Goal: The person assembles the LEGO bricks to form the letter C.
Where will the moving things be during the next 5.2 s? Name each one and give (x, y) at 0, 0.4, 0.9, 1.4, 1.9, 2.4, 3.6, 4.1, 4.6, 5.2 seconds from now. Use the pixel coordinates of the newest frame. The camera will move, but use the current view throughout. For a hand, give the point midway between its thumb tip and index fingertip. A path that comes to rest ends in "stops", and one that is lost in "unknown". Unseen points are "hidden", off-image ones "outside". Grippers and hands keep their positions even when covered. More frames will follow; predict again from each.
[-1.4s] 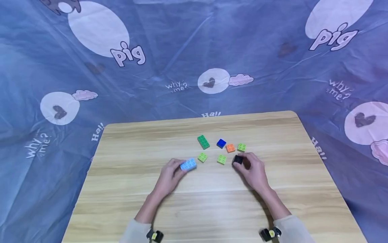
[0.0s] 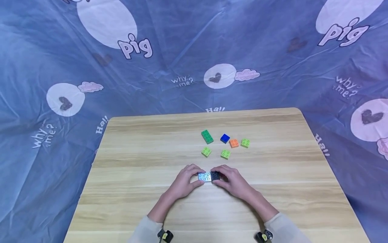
lime green square brick: (206, 152) (206, 152) (206, 152) (202, 157) (198, 174) stops
lime green square brick: (226, 154) (226, 154) (226, 154) (226, 154) (226, 154) (226, 154) (226, 154) (226, 154) (225, 152) (209, 164)
left hand: (209, 179) (209, 178) (211, 153) (209, 159) (205, 176) (205, 178) (205, 178) (202, 177) (200, 176) (199, 174)
right hand: (215, 178) (215, 178) (215, 179) (215, 179) (215, 179) (214, 179) (214, 178) (224, 164) (228, 152) (211, 165)

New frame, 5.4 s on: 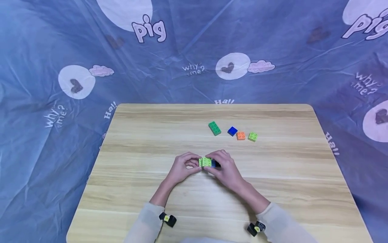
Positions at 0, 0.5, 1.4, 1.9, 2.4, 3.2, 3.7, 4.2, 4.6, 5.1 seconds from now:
lime green square brick: (253, 136) (253, 136) (253, 136) (253, 136) (253, 136) (253, 136) (248, 139) (211, 157) (205, 158) (203, 158)
right hand: (209, 164) (206, 163) (207, 163) (206, 163) (206, 163) (260, 136) (252, 140) (215, 159) (206, 161) (205, 160)

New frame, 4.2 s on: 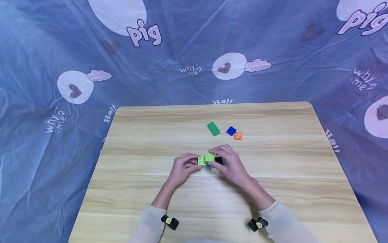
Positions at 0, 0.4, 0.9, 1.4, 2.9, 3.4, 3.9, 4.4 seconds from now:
lime green square brick: (210, 157) (203, 159) (202, 159) (202, 158) (202, 157) (202, 157) (202, 157) hidden
orange square brick: (238, 135) (238, 135) (238, 135) (238, 135) (239, 134) (225, 145) (206, 155) (202, 156)
right hand: (213, 159) (204, 161) (204, 161) (203, 162) (243, 136) (229, 146) (209, 157) (205, 158)

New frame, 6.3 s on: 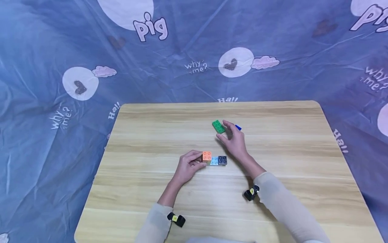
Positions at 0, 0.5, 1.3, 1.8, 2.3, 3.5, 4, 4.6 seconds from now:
dark green rectangular brick: (219, 127) (219, 127) (219, 151) (217, 154) stops
dark blue square brick: (238, 127) (238, 127) (238, 127) (238, 127) (238, 127) (238, 127) (237, 128) (231, 154)
left hand: (209, 159) (209, 159) (210, 160) (210, 159) (210, 160) (217, 156) stops
right hand: (224, 128) (222, 127) (223, 151) (218, 155) (217, 157) (244, 129) (241, 129) (233, 156)

